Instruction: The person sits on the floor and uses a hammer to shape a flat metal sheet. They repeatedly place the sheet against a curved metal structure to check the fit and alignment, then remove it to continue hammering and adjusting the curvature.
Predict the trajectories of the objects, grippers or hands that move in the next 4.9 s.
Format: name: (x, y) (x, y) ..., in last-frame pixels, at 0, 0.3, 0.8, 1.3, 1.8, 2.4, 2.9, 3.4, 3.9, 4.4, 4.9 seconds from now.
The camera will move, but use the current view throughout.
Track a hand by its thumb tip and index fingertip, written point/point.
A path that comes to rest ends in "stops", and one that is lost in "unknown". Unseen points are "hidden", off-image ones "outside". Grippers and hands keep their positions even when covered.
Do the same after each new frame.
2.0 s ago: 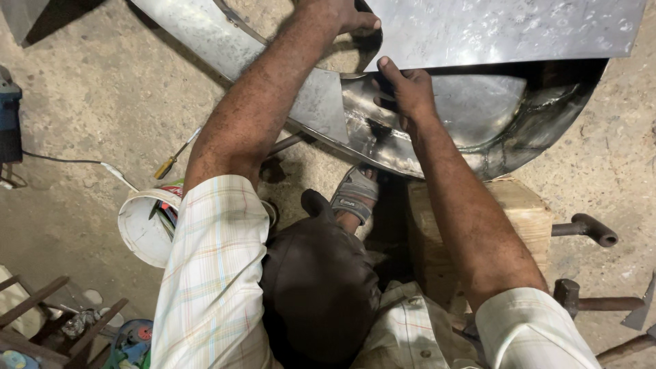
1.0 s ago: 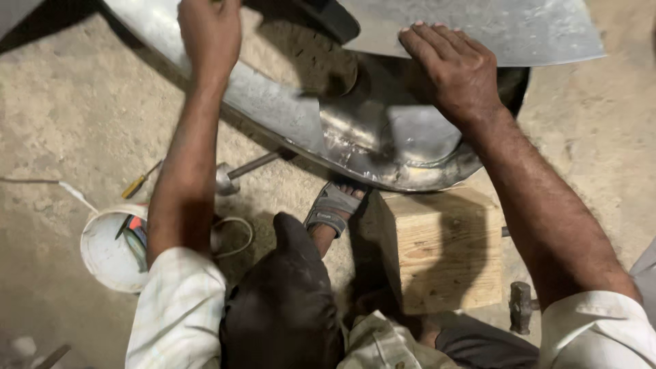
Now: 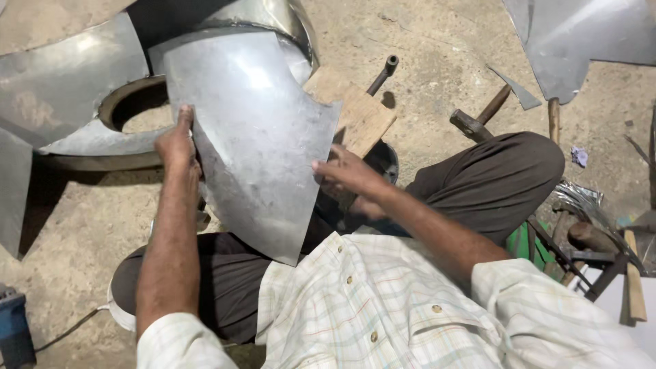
curved metal sheet panel: (254, 138) (266, 142) (269, 149) (312, 146) (314, 141) (327, 137) (341, 138) (334, 142) (327, 145) (327, 146) (320, 148)
steel hammer with dark wooden handle: (482, 117) (482, 117) (482, 117) (483, 134) (633, 103) (394, 113) (422, 45) (412, 42) (365, 56) (388, 55) (369, 62)
left hand: (187, 107)/(190, 131) (213, 103)/(214, 130) (210, 110)/(215, 140) (249, 115)/(255, 140) (271, 115)/(264, 136) (276, 137)/(275, 160) (297, 146)/(298, 166) (291, 152)/(296, 170) (283, 159)/(288, 180) (284, 163)/(290, 181) (278, 166)/(287, 181)
right hand: (320, 165)/(318, 154) (474, 116)/(479, 102) (496, 131)/(489, 117) (495, 144)/(500, 128) (631, 128)/(628, 143) (406, 129)/(403, 138) (426, 83)/(421, 80) (422, 67)/(418, 78) (386, 79)/(388, 88) (393, 70)/(390, 68) (376, 77)/(377, 82)

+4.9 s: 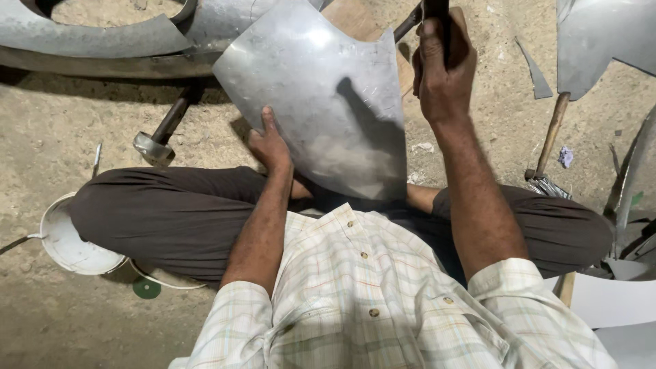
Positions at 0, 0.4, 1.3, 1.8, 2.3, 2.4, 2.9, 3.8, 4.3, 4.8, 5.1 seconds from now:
curved metal sheet panel: (320, 97) (322, 95) (305, 94) (298, 90) (285, 14) outside (487, 5) (456, 11) outside outside outside
steel hammer with dark wooden handle: (436, 12) (393, 8) (411, 20) (382, 41) (457, 89) (455, 108) (455, 134) (455, 134) (455, 134) hidden hidden
left hand: (267, 110)/(275, 129) (272, 107)/(277, 128) (250, 101)/(260, 121) (241, 102)/(253, 118) (208, 18)/(220, 60) outside/(227, 27) (511, 76)/(474, 67) outside outside (216, 19)/(199, 27) (206, 18)/(203, 27)
right hand: (425, 32)/(418, 37) (394, 25)/(391, 29) (407, 37)/(409, 48) (389, 67)/(398, 74) (446, 112)/(445, 122) (447, 121)/(450, 132) (387, 121)/(393, 101) (459, 98)/(465, 71) outside outside outside

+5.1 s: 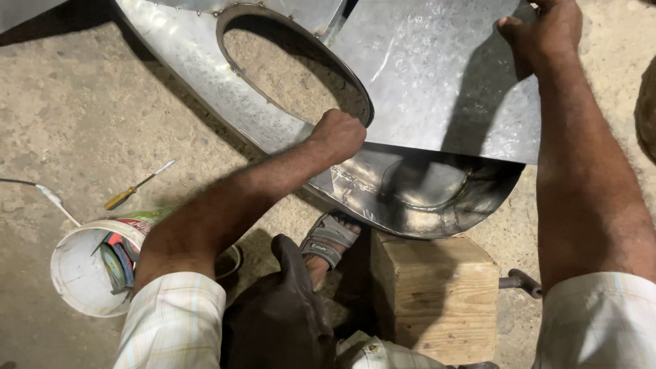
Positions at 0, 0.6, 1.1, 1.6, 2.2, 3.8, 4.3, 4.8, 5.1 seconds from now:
curved metal sheet panel: (441, 72) (425, 65) (441, 71) (446, 64) (448, 75) (450, 99) (446, 85) (447, 86) (443, 77)
left hand: (351, 138)/(343, 142) (348, 136)/(339, 140) (352, 133)/(358, 109) stops
right hand: (501, 22)/outside (485, 10)/outside (463, 65)/(481, 54) (476, 123)/(468, 120) (475, 127)/(476, 121) (466, 124)/(472, 120) (464, 122)/(470, 116) (464, 127)/(472, 118) (461, 129)/(468, 122)

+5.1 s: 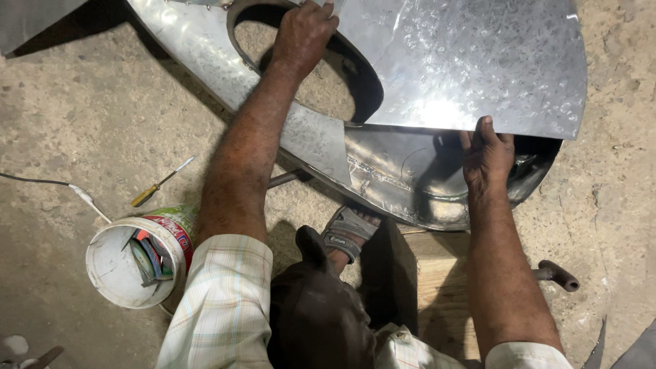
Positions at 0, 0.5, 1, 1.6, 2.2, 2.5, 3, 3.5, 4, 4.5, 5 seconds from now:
curved metal sheet panel: (466, 59) (468, 58) (469, 63) (468, 71) (451, 80) (454, 87) stops
left hand: (322, 23)/(333, 17) (322, 24)/(330, 15) (319, 24)/(329, 17) (333, 27)/(330, 15) (333, 31)/(330, 19) (340, 29)/(335, 16) (338, 23)/(334, 12) (361, 86)/(328, 14) (362, 117)/(361, 29) stops
right hand: (487, 115)/(495, 107) (485, 111)/(492, 109) (486, 109)/(493, 107) (487, 105)/(491, 104) (489, 103)/(489, 110) (490, 101)/(489, 109) stops

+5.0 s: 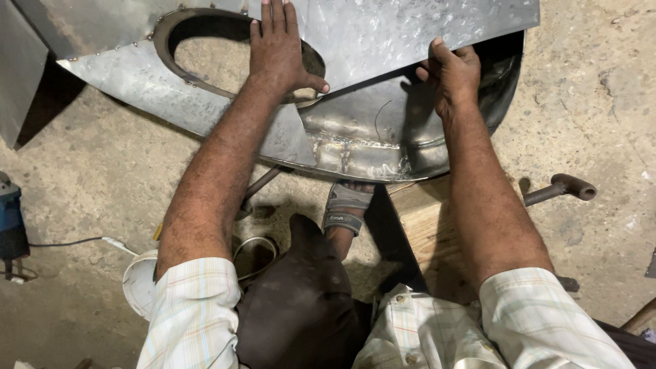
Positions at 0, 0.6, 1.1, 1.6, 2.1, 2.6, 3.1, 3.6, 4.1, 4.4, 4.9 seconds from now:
curved metal sheet panel: (400, 29) (397, 2) outside outside (409, 12) (419, 24) (406, 32) (375, 31) (374, 23) (372, 27) (385, 19)
left hand: (324, 93)/(286, 4) (326, 92)/outside (327, 90)/outside (329, 90)/outside (327, 91)/(290, 1) (333, 89)/(295, 19) (327, 91)/(290, 8) (322, 93)/(287, 2) stops
right hand: (434, 24)/(438, 34) (451, 14)/(443, 28) (454, 19)/(443, 31) (451, 22)/(443, 34) (446, 23)/(441, 36) (437, 161)/(444, 141) (427, 174)/(439, 166) (427, 177)/(435, 171) stops

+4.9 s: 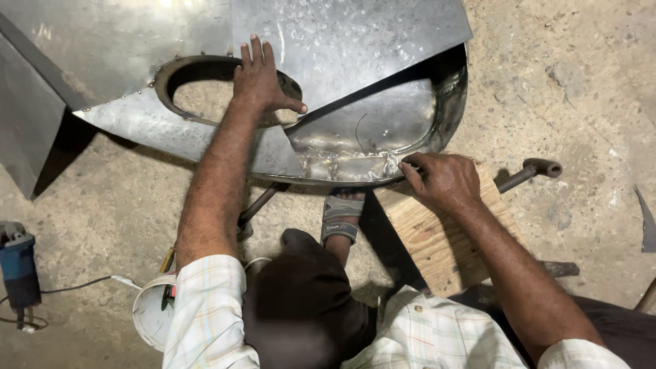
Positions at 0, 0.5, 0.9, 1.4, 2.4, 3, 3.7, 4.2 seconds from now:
curved metal sheet panel: (348, 43) (350, 8) (357, 16) (356, 13) (354, 13) (355, 15) (364, 25) (367, 30)
left hand: (303, 115)/(264, 43) (307, 112)/(267, 41) (311, 113)/(272, 42) (311, 96)/(274, 43) (234, 58)/(231, 49) (236, 59)/(237, 43) (241, 64)/(235, 53) (237, 61)/(232, 47)
right hand: (402, 169)/(410, 162) (414, 64)/(417, 63) (407, 52)/(410, 49) (406, 52)/(411, 48) stops

